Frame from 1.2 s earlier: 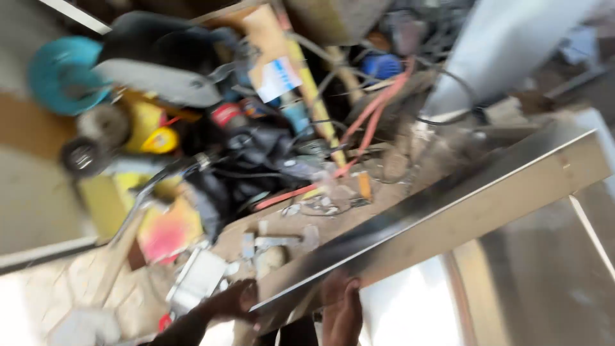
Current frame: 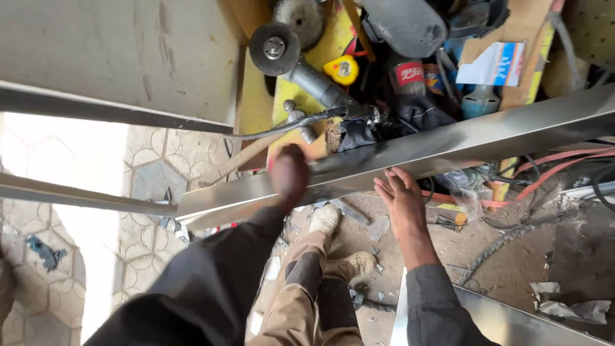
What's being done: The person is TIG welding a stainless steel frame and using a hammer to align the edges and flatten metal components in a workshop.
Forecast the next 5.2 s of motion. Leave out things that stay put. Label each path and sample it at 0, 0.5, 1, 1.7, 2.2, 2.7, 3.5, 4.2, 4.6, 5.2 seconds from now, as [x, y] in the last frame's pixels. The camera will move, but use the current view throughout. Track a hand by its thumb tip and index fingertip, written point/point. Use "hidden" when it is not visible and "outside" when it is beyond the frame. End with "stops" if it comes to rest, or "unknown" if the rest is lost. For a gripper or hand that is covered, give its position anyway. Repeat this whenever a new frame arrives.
ball-peen hammer with wooden handle: [258, 149] [258, 149] [271, 145] [363, 259] outside outside outside outside outside outside
left hand: [300, 165]/[300, 158] [250, 172]/[246, 155] [253, 171]/[248, 154] [339, 308]/[338, 296] outside outside outside outside outside outside
right hand: [395, 174]/[395, 168] [365, 196]/[362, 193] [329, 193]/[352, 202] [406, 259]/[387, 251] outside outside outside outside outside outside

